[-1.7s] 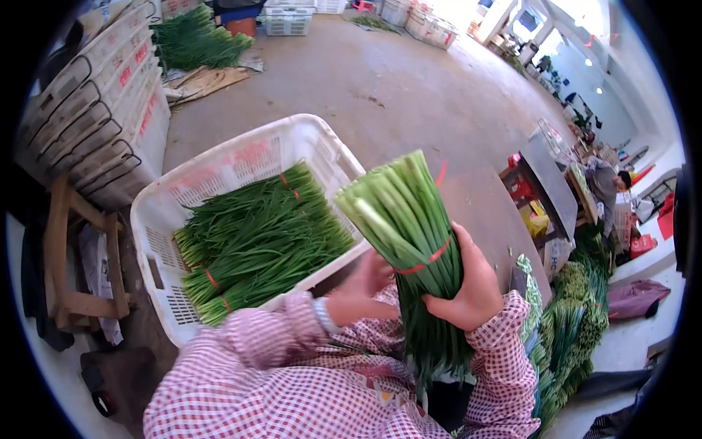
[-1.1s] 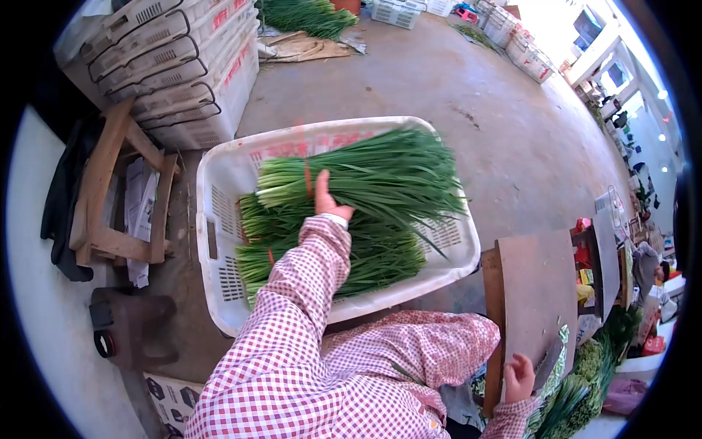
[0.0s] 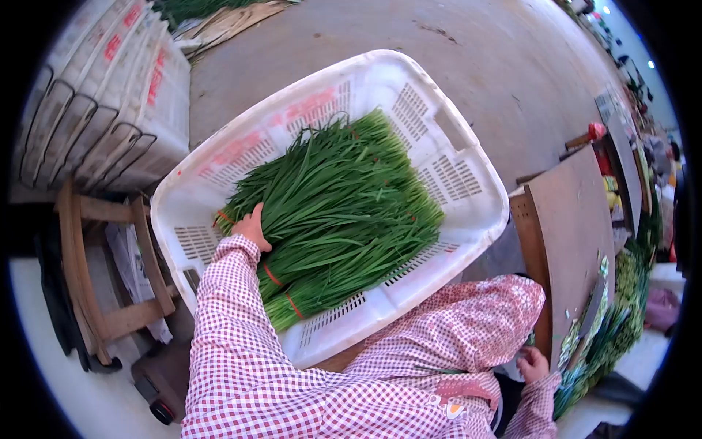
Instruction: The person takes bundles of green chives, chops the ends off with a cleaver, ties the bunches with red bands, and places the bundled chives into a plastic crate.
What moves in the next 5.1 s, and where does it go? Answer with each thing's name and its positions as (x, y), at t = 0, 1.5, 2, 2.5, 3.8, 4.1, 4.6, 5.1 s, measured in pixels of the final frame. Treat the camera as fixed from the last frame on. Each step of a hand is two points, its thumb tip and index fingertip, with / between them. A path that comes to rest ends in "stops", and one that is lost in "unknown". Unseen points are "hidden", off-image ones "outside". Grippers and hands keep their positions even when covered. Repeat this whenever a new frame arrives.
chive bundle with red band: hidden hidden (503, 412) hidden (595, 278) (590, 275) (583, 267) (580, 262)
cleaver with wooden handle: (586, 320) (586, 320) (586, 320) (586, 320) (589, 320) (575, 304) (573, 312) (583, 297)
left hand: (269, 249)/(258, 204) (422, 240)/(422, 205) unknown
right hand: (517, 362)/(521, 351) (451, 429)/(449, 428) unknown

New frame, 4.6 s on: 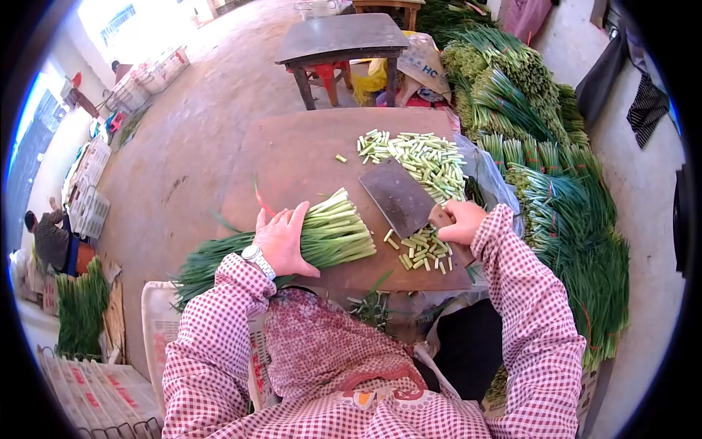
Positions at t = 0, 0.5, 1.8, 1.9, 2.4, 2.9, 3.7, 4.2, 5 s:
cleaver with wooden handle: (410, 206) (397, 186) (397, 186) (397, 186) (403, 208) (373, 253) (398, 228) stops
left hand: (316, 273)/(305, 203) (317, 273)/(305, 214) (315, 271)/(305, 212) (315, 272)/(305, 211) (323, 267)/(313, 204) (300, 268)/(270, 201) (353, 262)/(325, 200) (347, 248)/(327, 208) (343, 245)/(329, 215)
right hand: (442, 235)/(448, 216) (354, 236)/(353, 229) (356, 224)/(356, 218) (358, 221)/(359, 216) (429, 246)/(434, 213) (387, 287)/(391, 271) (412, 265)/(417, 253) (408, 253)/(413, 227) (411, 267)/(414, 236)

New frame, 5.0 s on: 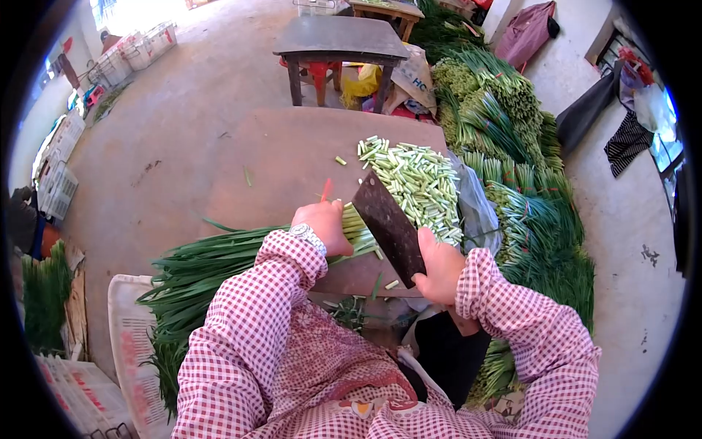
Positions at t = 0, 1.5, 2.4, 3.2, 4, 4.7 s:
chive bundle with red band: (261, 250) (250, 254) (248, 377) (287, 334) (308, 308) (310, 321)
cleaver with wooden handle: (397, 234) (368, 211) (370, 232) stops
left hand: (347, 250)/(332, 219) (344, 250)/(331, 217) (219, 377)/(242, 356) (191, 336)/(247, 299) (263, 296)/(307, 281) (282, 311)/(316, 288)
right hand: (418, 274)/(423, 246) (381, 243)/(383, 217) (318, 419)/(293, 361) (394, 419)/(342, 355) (438, 353)/(406, 329) (433, 411)/(434, 407)

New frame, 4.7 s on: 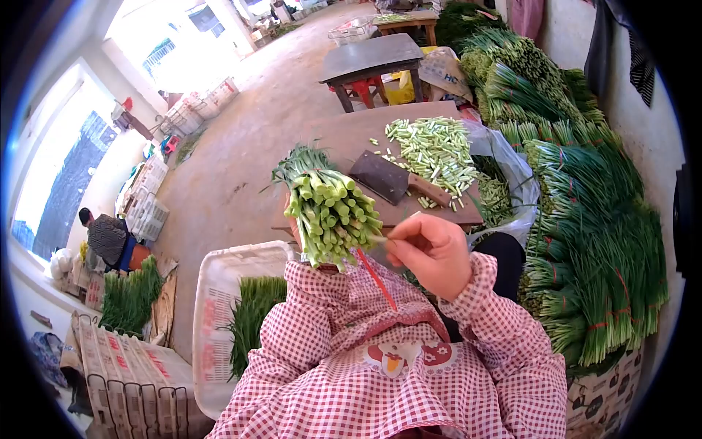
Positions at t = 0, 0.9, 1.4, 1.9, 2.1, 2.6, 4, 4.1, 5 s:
chive bundle with red band: (324, 204) (321, 193) (353, 263) (367, 257) (365, 258) (370, 259) (394, 273) (388, 276) (375, 264)
left hand: (305, 195)/(324, 178) (299, 235)/(325, 223) (322, 328)/(327, 271) (347, 275)/(348, 259) (337, 277)/(339, 259) (345, 281)/(346, 262) (363, 290)/(363, 270) (356, 289)/(357, 269) (348, 282)/(349, 263)
right hand: (393, 248)/(394, 245) (381, 301)/(374, 285) (372, 272)/(363, 256) (400, 262)/(392, 252) (421, 263)/(419, 247) (436, 236)/(437, 222) (417, 180)/(415, 179) (444, 159)/(440, 160) (437, 240)/(432, 230)

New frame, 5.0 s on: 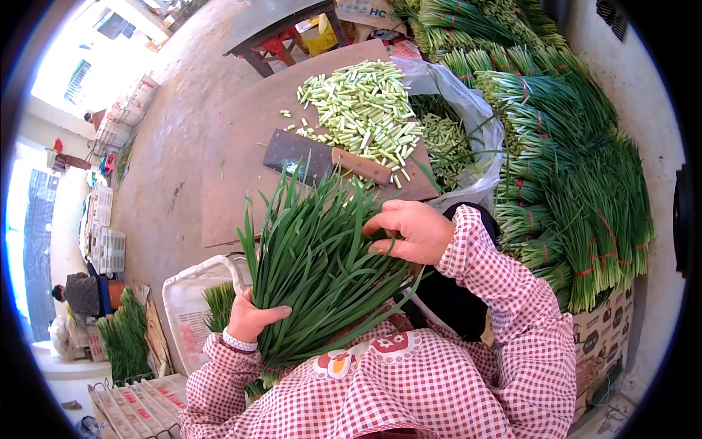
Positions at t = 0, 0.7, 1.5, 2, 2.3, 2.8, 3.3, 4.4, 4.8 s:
chive bundle with red band: (313, 280) (313, 279) (311, 282) (313, 286) (317, 287) (322, 290) (327, 296) (336, 270) (307, 268)
left hand: (287, 312)/(283, 285) (289, 312)/(286, 287) (281, 316)/(281, 293) (286, 321)/(284, 297) (288, 319)/(286, 293) (292, 325)/(286, 296) (292, 330)/(286, 303) (319, 302)/(301, 238) (288, 300)/(287, 272)
right hand: (376, 251)/(369, 234) (364, 250)/(357, 238) (407, 227)/(402, 205) (390, 233)/(397, 231) (423, 201)/(420, 208) (394, 221)/(403, 228) (389, 170)/(391, 176) (394, 227)/(375, 225) (447, 201)/(436, 198)

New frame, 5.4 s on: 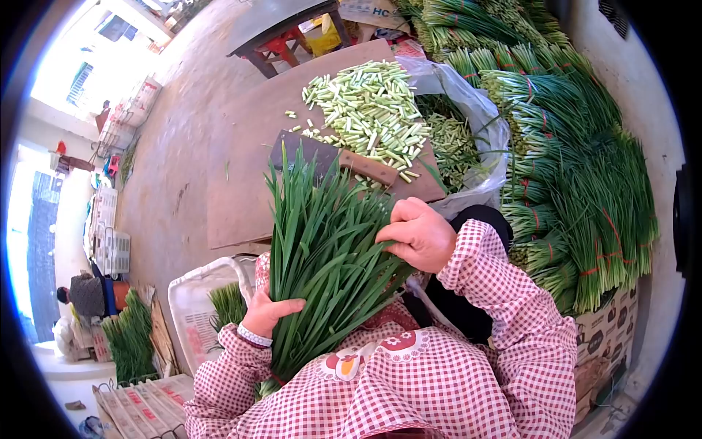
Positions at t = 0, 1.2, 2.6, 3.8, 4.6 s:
chive bundle with red band: (320, 274) (316, 270) (333, 278) (341, 284) (270, 285)
left hand: (301, 306)/(299, 272) (297, 300)/(299, 276) (314, 310)/(313, 286) (319, 322)/(318, 294) (254, 301)/(257, 278)
right hand: (391, 251)/(382, 240) (369, 250)/(373, 244) (394, 199)/(384, 196) (377, 198)/(376, 195) (419, 199)/(432, 163)

